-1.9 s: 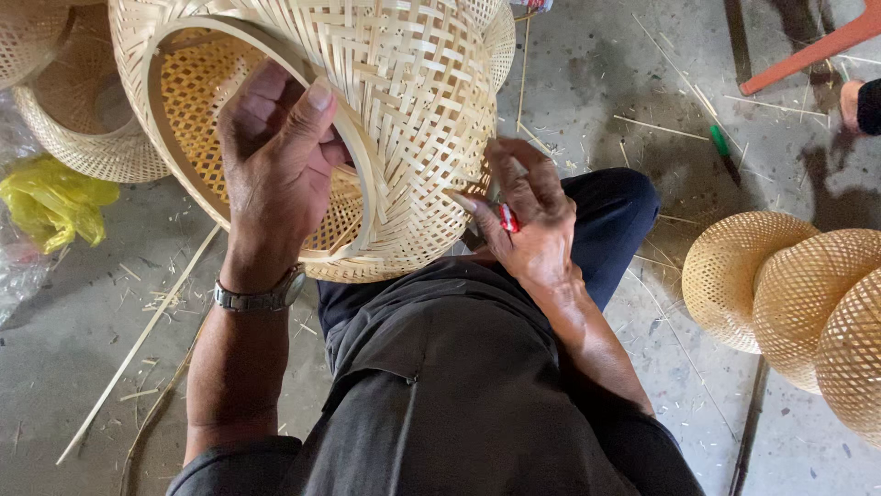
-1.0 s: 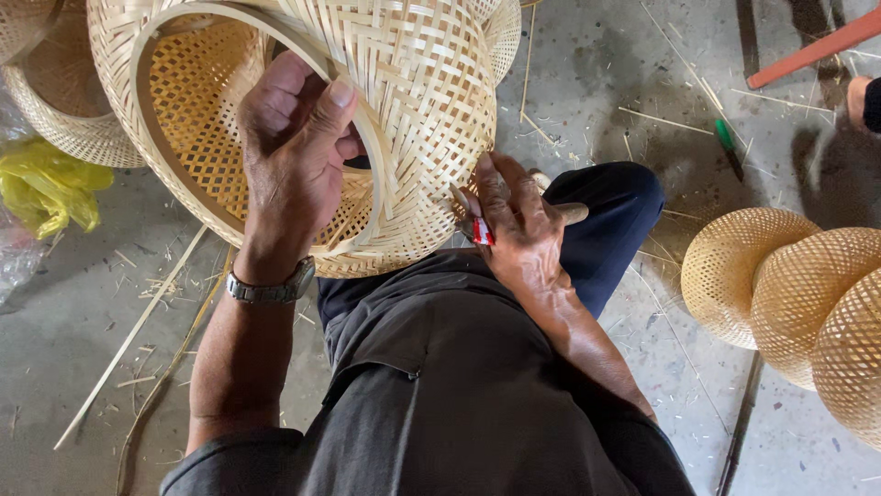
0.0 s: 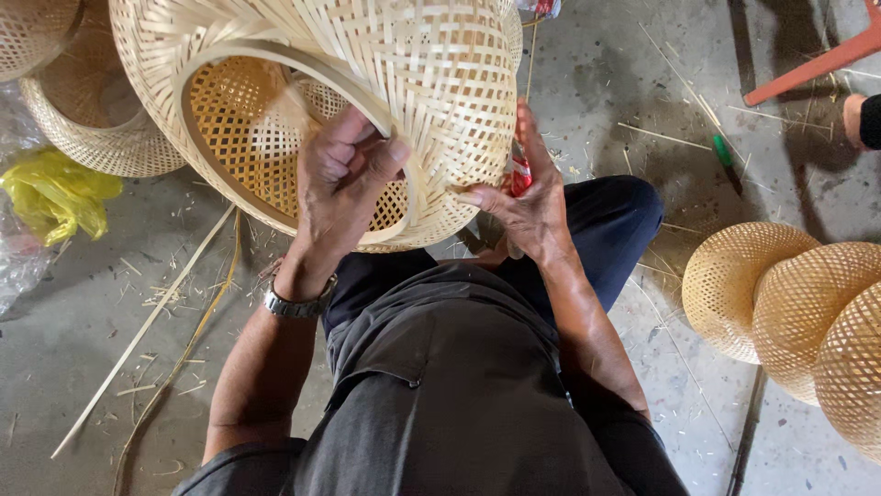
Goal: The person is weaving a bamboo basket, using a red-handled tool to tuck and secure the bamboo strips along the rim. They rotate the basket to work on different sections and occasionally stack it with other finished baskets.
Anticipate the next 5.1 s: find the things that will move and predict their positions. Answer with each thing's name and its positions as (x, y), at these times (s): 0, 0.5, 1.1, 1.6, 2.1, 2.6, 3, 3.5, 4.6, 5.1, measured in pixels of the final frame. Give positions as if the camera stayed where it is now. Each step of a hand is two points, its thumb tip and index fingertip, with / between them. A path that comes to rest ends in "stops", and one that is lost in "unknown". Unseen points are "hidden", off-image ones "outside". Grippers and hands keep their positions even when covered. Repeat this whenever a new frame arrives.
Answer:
woven bamboo basket: (319, 96) (329, 95) (291, 75) (304, 80) (308, 82) (290, 85) (295, 94) (273, 90) (267, 97) (277, 91)
knife with red wrapping: (520, 182) (528, 196) (543, 169) (526, 159) (529, 169) (542, 215) hidden hidden (483, 215) (485, 225)
left hand: (397, 149)/(403, 117) (273, 66)/(316, 59) (357, 102)/(380, 96) (414, 152)/(417, 121) (366, 119)/(373, 116) (313, 66)/(339, 62) (305, 66)/(330, 56) (327, 88)/(347, 78) (330, 122)/(339, 107) (339, 139)/(351, 125)
right hand: (470, 195)/(523, 108) (478, 202)/(522, 119) (495, 180)/(543, 102) (479, 175)/(515, 78) (472, 179)/(518, 90) (564, 177)/(538, 126) (533, 184)/(521, 156) (498, 193)/(492, 160) (426, 236)/(447, 138) (423, 243)/(443, 143)

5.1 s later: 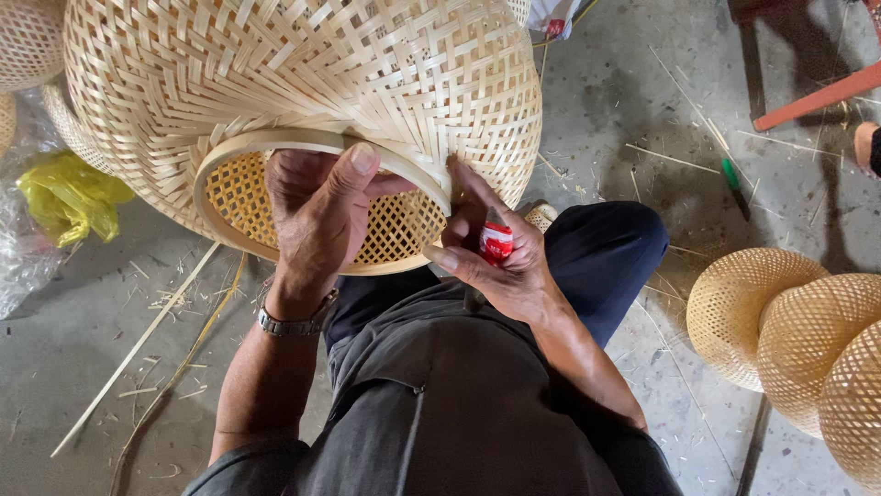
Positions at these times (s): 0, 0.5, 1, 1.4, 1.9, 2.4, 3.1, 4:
woven bamboo basket: (303, 110) (299, 108) (318, 107) (359, 107) (307, 101) (345, 88) (408, 64) (555, 71)
knife with red wrapping: (496, 245) (569, 197) (537, 167) (553, 194) (557, 212) (545, 185) (553, 248) hidden
left hand: (360, 159)/(372, 145) (382, 152)/(384, 126) (442, 204)/(452, 179) (305, 135)/(336, 110) (387, 117)/(391, 112) (446, 190)/(455, 170) (486, 96)/(463, 91) (336, 134)/(323, 37)
right hand: (434, 260)/(459, 164) (511, 183)/(532, 138) (489, 203)/(527, 84) (506, 210)/(548, 123) (518, 202)/(549, 142) (495, 194)/(529, 107) (551, 221)/(542, 199) (585, 145)/(552, 134)

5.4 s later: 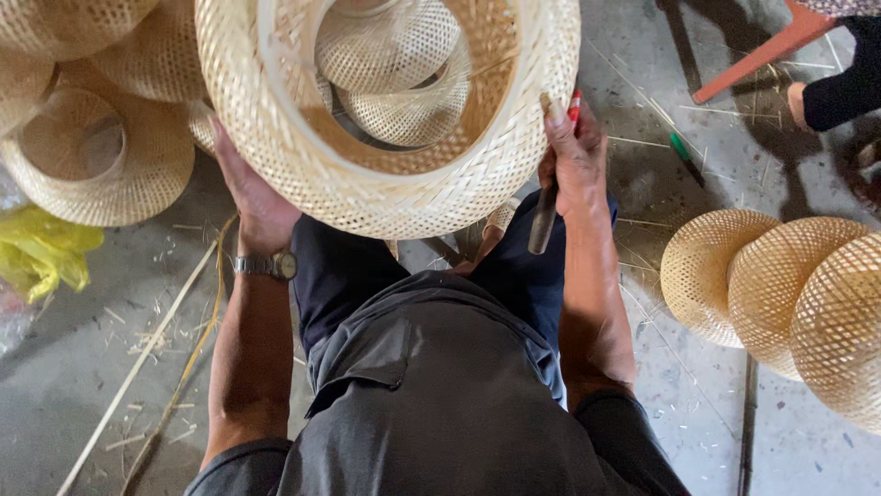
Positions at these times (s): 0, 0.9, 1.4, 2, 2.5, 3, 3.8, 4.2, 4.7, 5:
woven bamboo basket: (390, 76) (355, 106) (364, 116) (384, 125) (407, 133) (411, 133) (420, 128) (436, 9) outside outside
knife with red wrapping: (557, 172) (532, 192) (530, 177) (526, 209) (523, 222) (517, 224) (514, 222) (478, 124) outside outside
left hand: (206, 131)/(248, 84) (239, 165)/(279, 140) (245, 177)/(287, 150) (257, 179)/(300, 154) (251, 182)/(296, 155) (255, 181)/(300, 152) (297, 159)/(328, 138) (335, 145)/(321, 105) (361, 220)/(324, 192) (365, 222)/(332, 196)
right hand: (552, 107)/(545, 106) (520, 157)/(545, 96) (501, 161)/(531, 101) (528, 201)/(522, 172) (528, 198)/(523, 187) (528, 199)/(520, 190) (524, 188)/(508, 185) (537, 117)/(496, 124) outside outside

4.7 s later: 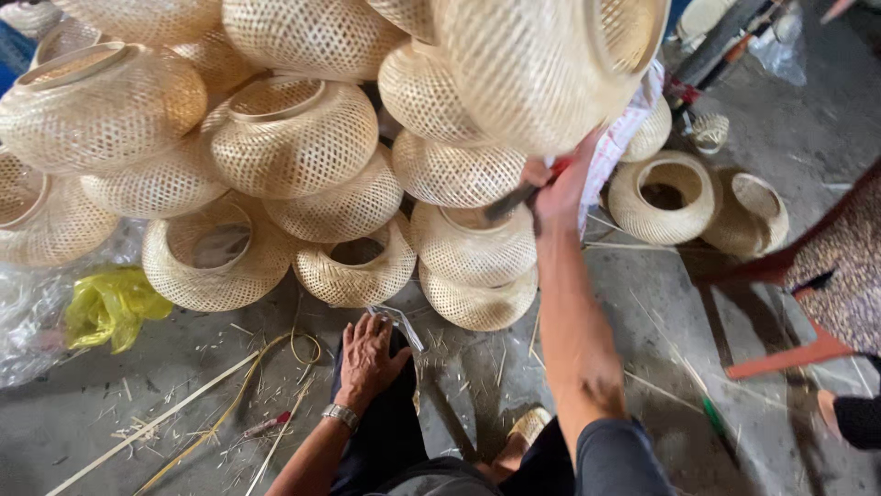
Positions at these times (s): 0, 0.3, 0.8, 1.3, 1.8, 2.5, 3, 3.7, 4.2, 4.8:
woven bamboo basket: (551, 48) outside (449, 10) outside outside outside outside hidden hidden hidden
knife with red wrapping: (534, 183) (538, 55) (564, 101) (530, 25) (500, 17) (499, 53) (499, 74) (490, 362) (477, 274) (719, 183)
left hand: (409, 353)/(388, 318) (413, 357)/(394, 324) (414, 356)/(395, 326) (412, 350)/(394, 318) (412, 346)/(396, 316) (415, 343)/(397, 315) (416, 345)/(399, 319) (390, 324)/(367, 306) (271, 375)/(223, 371) (228, 401)/(188, 403)
right hand: (602, 128)/(558, 120) outside (579, 28)/(590, 27) outside (481, 41)/(500, 9) outside (462, 55)/(454, 26) (479, 355)/(470, 360) (459, 266)/(441, 265) (688, 184)/(769, 151)

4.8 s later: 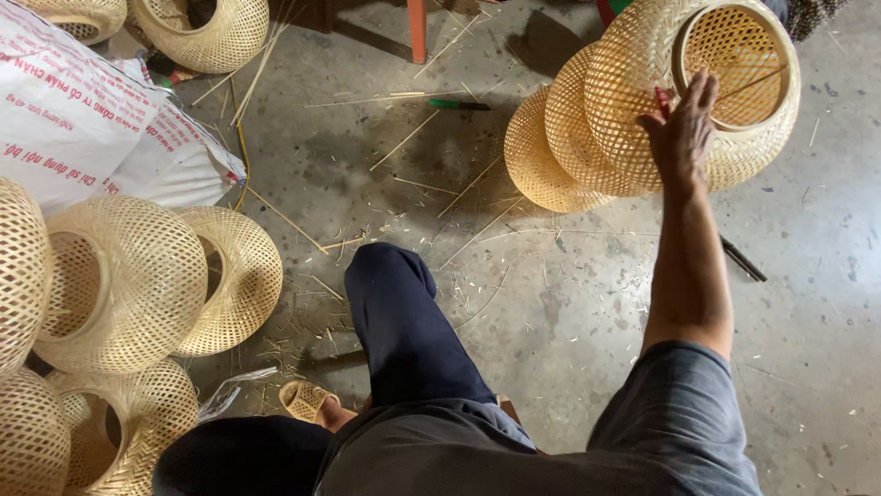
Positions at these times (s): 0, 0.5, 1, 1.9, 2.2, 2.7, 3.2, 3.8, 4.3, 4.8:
woven bamboo basket: (695, 90) (712, 135) (544, 186) (539, 241) (497, 246) (434, 271) (414, 262) (441, 273) (440, 272) (458, 281)
knife with red wrapping: (665, 107) (684, 132) (519, 284) (515, 406) (598, 336) (538, 330) (541, 349) (566, 337) (563, 337) (583, 322)
left hand: (183, 421)/(142, 430) (160, 422)/(125, 428) (194, 341)/(180, 306) (484, 189)/(481, 190) (468, 211)/(475, 191) (436, 259)/(433, 227) (446, 300)/(393, 229) (459, 326)/(407, 244) (461, 332)/(409, 249) (400, 295)/(402, 261)
right hand: (633, 113)/(714, 64) (640, 152)/(677, 141) (489, 277)/(502, 242) (514, 383)/(499, 350) (573, 320)/(593, 287) (502, 327)/(518, 292) (515, 338)/(535, 299) (506, 334)/(529, 308) (502, 339)/(522, 314) (524, 345)/(561, 266)

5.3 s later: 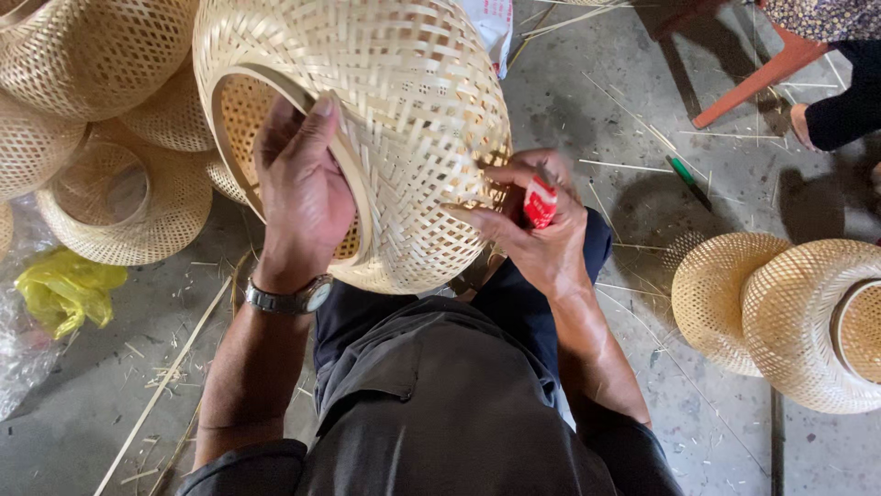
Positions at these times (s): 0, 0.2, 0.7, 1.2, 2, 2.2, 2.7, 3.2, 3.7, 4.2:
woven bamboo basket: (352, 135) (346, 128) (316, 118) (311, 135) (237, 117) (239, 116) (239, 122) (249, 122) (226, 120) (248, 115)
knife with red wrapping: (540, 205) (528, 203) (523, 202) (544, 195) (515, 200) (516, 202) (511, 193) (522, 231) (510, 204) (514, 204)
left hand: (323, 105)/(321, 105) (331, 107)/(327, 90) (325, 100)/(320, 71) (349, 105)/(318, 85) (370, 115)/(269, 39) (373, 119)/(274, 45) (372, 112)/(280, 46) (381, 120)/(296, 53) (351, 117)/(267, 52) (360, 130)/(280, 52)
right hand: (464, 218)/(488, 178) (458, 215)/(490, 180) (460, 213)/(485, 177) (544, 196)/(532, 163) (451, 203)/(478, 115) (445, 198)/(474, 108) (461, 193)/(422, 150) (457, 205)/(441, 158) (468, 195)/(489, 120) (459, 197)/(478, 109)

